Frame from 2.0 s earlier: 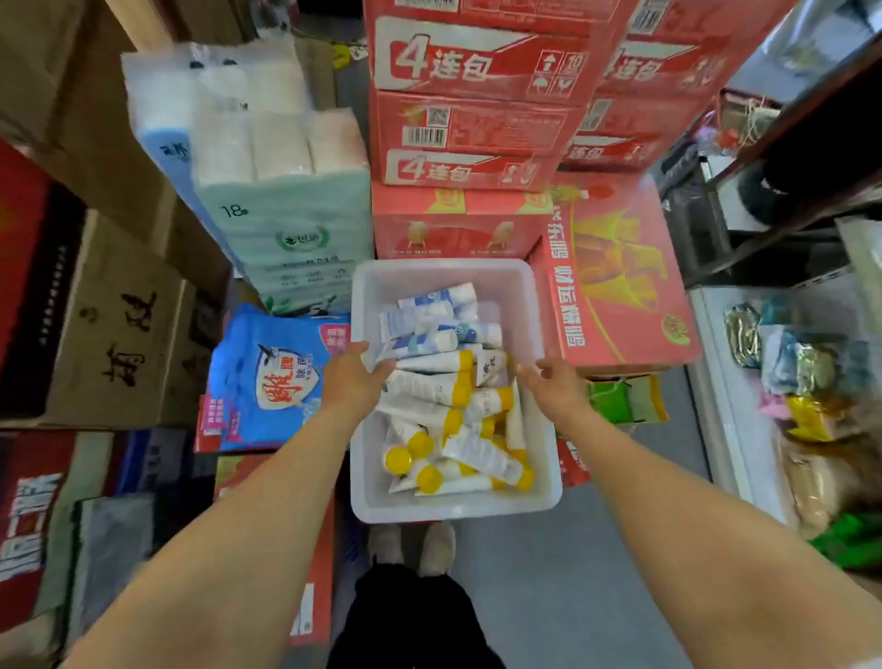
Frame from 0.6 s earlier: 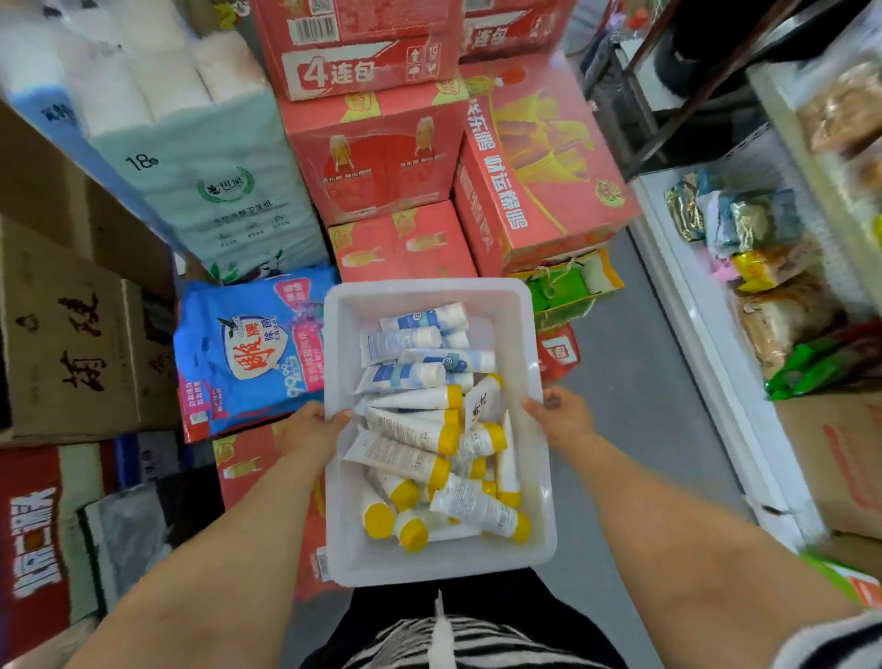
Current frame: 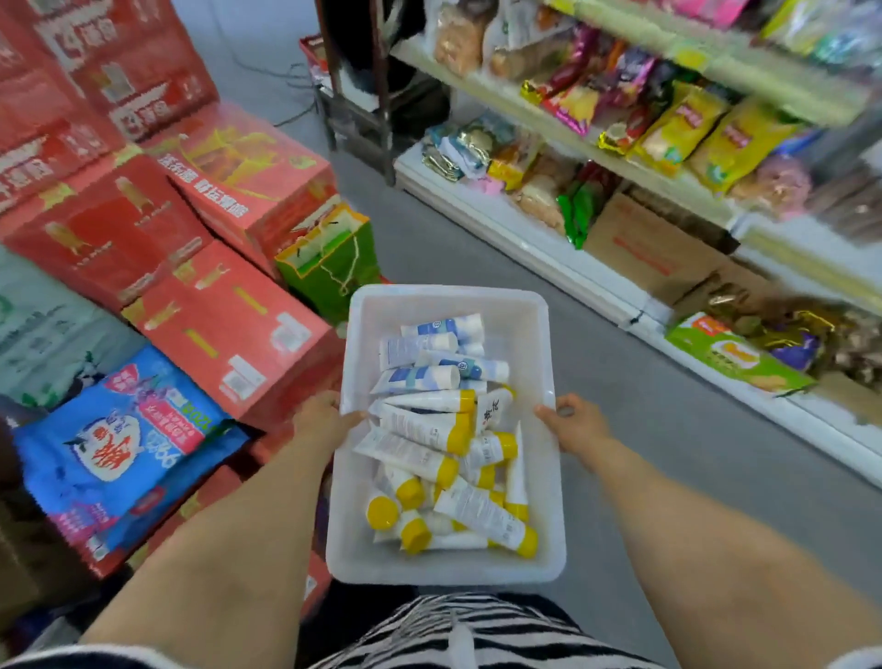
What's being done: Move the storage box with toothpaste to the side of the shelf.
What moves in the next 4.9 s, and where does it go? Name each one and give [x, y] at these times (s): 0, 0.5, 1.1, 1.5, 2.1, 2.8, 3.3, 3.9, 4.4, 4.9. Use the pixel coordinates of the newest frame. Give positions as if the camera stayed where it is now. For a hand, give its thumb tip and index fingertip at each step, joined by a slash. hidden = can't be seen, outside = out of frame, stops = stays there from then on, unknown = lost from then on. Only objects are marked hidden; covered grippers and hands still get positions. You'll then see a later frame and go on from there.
white plastic storage box: [448, 432] [724, 531] outside outside outside outside outside outside outside outside
left hand: [365, 413]/[349, 414] [702, 461]/[677, 451] outside outside outside outside outside outside outside outside
right hand: [533, 409]/[548, 416] outside outside outside outside outside outside outside outside outside

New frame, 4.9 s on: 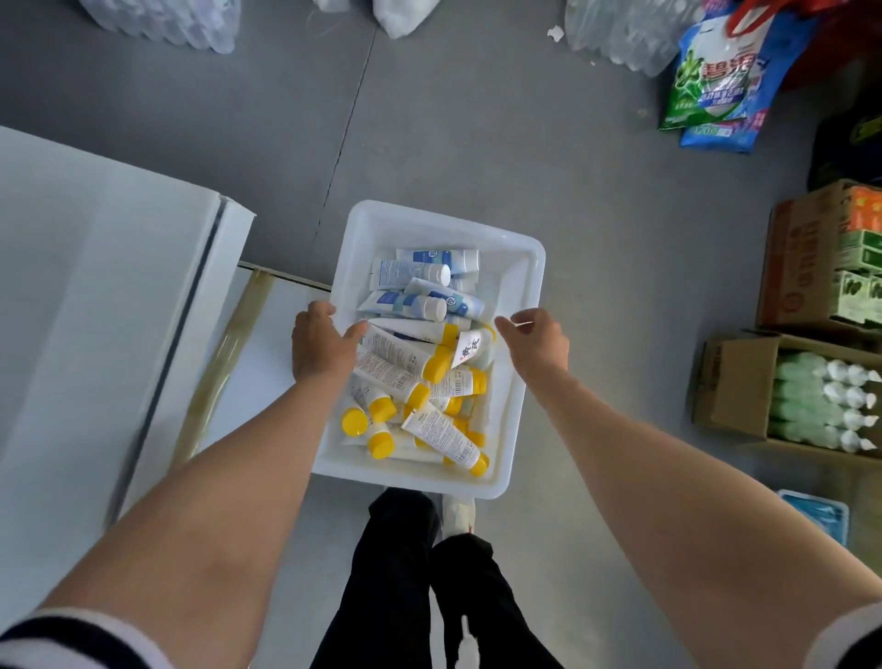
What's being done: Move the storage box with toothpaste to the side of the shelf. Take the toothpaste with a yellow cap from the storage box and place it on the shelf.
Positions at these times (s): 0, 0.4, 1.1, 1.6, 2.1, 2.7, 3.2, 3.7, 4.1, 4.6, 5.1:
white toothpaste tube with yellow cap: [390, 379] [377, 372] [389, 383] [372, 358] outside hidden hidden hidden hidden hidden hidden
white toothpaste tube with yellow cap: [404, 352] [404, 352] [398, 356] [419, 334] [451, 648] hidden hidden hidden hidden hidden hidden
left hand: [365, 321]/[333, 314] [388, 368]/[357, 382] [393, 362]/[382, 376] [364, 349]/[366, 352] outside unknown
right hand: [500, 317]/[513, 321] [413, 352]/[426, 347] [401, 358]/[415, 366] [413, 363]/[412, 355] [424, 659]/[373, 570] unknown

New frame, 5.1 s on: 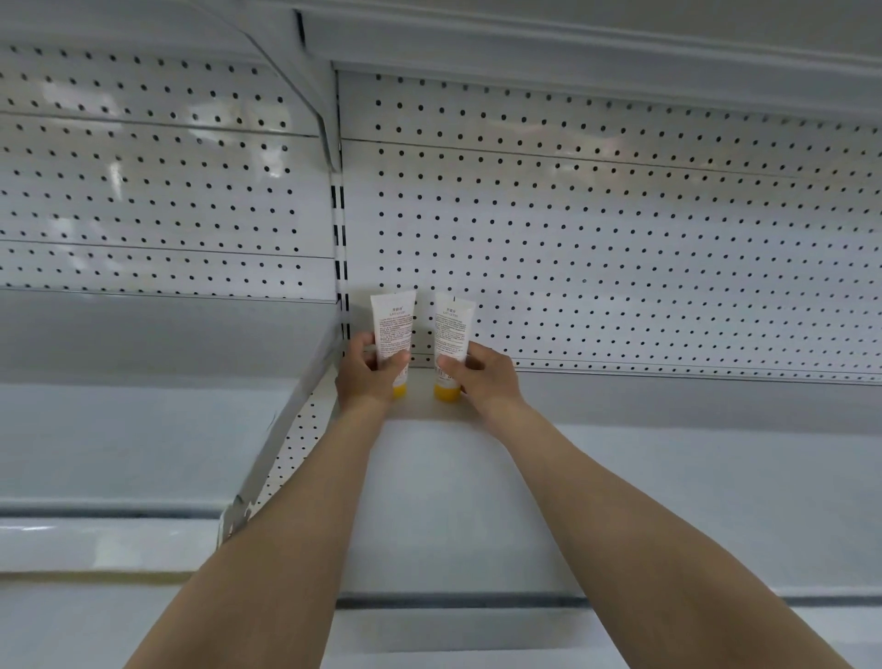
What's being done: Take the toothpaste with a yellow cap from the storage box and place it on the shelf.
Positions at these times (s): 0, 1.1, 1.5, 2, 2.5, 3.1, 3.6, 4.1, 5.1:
left hand: [407, 352]/[387, 340] [445, 363]/[401, 312] [667, 461]/[608, 353] unknown
right hand: [438, 360]/[442, 346] [514, 355]/[528, 298] [805, 492]/[789, 385] unknown

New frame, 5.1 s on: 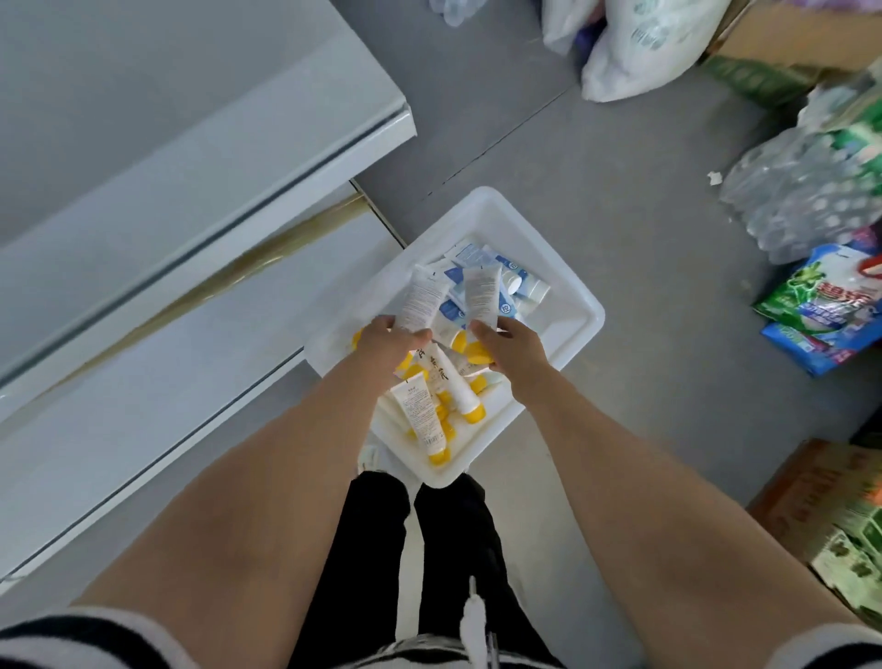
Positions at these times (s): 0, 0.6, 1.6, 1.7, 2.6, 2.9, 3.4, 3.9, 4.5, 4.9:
white toothpaste tube with yellow cap: [420, 309] [263, 364] hidden hidden hidden hidden hidden hidden hidden hidden
white toothpaste tube with yellow cap: [481, 310] [406, 347] hidden hidden hidden hidden hidden hidden hidden hidden
left hand: [431, 331]/[405, 326] [269, 375]/[254, 358] unknown
right hand: [472, 321]/[480, 320] [383, 386]/[415, 349] unknown

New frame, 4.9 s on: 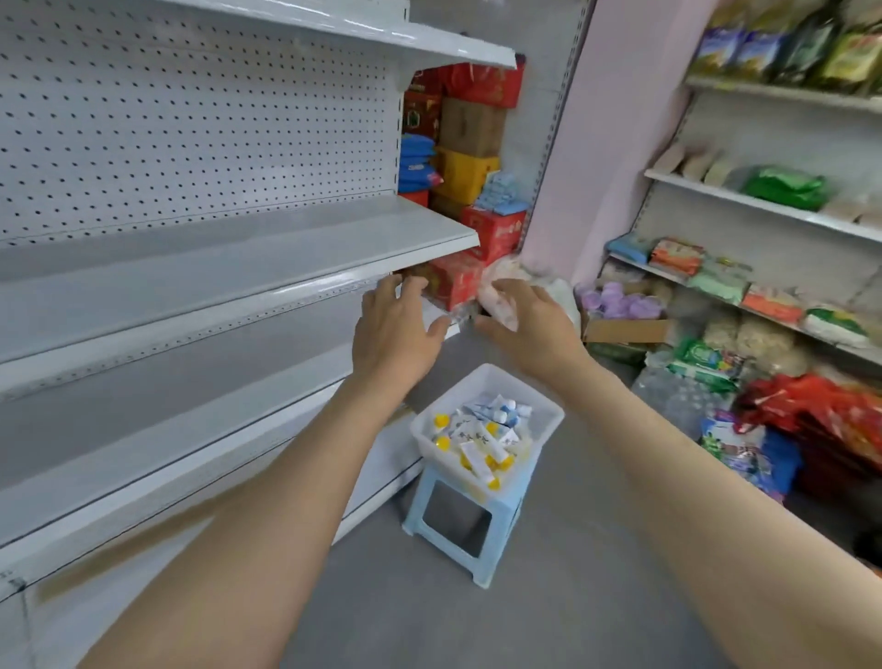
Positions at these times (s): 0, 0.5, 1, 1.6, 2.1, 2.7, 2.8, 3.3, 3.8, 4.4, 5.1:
white toothpaste tube with yellow cap: hidden hidden hidden hidden hidden [475, 390] [465, 389] [312, 374] [27, 305] outside outside
white toothpaste tube with yellow cap: hidden [510, 437] [510, 437] [513, 426] [508, 446] [501, 399] [495, 397] [376, 369] [171, 266] outside outside
left hand: [444, 310]/[420, 276] [494, 283]/[481, 262] [489, 317]/[477, 308] [501, 415]/[481, 425] [502, 440]/[484, 449] [478, 401]/[469, 402] [468, 398]/[458, 401] [322, 382]/[310, 378] [77, 316]/[41, 311] outside outside
right hand: [476, 317]/[496, 281] [521, 291]/[533, 273] [510, 322]/[519, 315] [515, 419]/[513, 419] [511, 440]/[506, 439] [496, 385]/[492, 394] [486, 387]/[483, 395] [364, 384]/[361, 375] [154, 262]/[140, 249] outside outside

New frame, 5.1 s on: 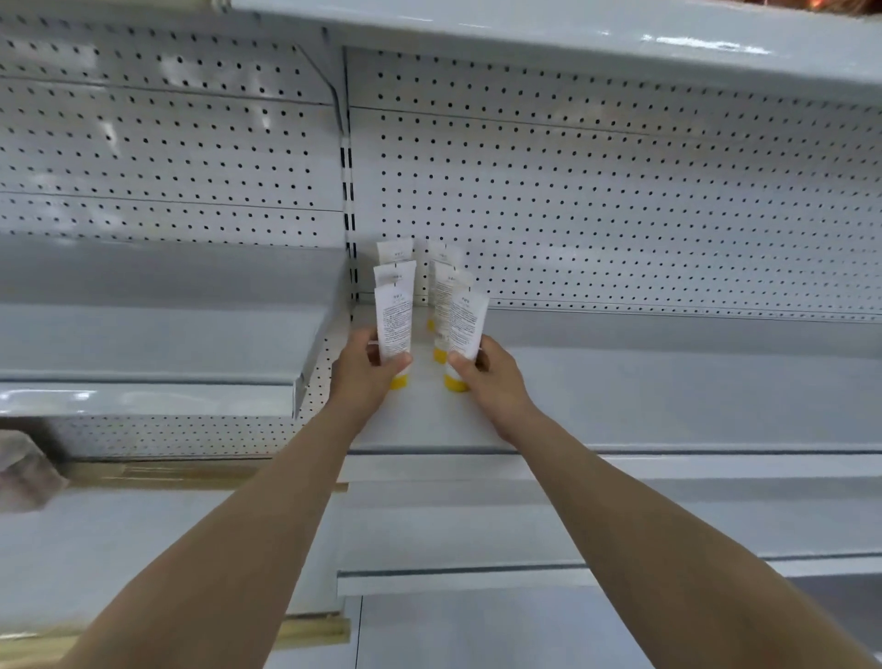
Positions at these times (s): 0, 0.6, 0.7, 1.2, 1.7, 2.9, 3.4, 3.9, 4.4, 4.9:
white toothpaste tube with yellow cap: [394, 332] [395, 331] [395, 330] [395, 330] [410, 319] hidden hidden hidden hidden hidden
left hand: [409, 355]/[391, 335] [408, 356]/[392, 335] [408, 356]/[392, 336] [411, 359]/[391, 336] [486, 384]/[432, 331] outside outside outside outside outside
right hand: [453, 353]/[456, 342] [447, 354]/[455, 348] [447, 355]/[455, 348] [447, 357]/[459, 350] [584, 390]/[605, 341] outside outside outside outside outside

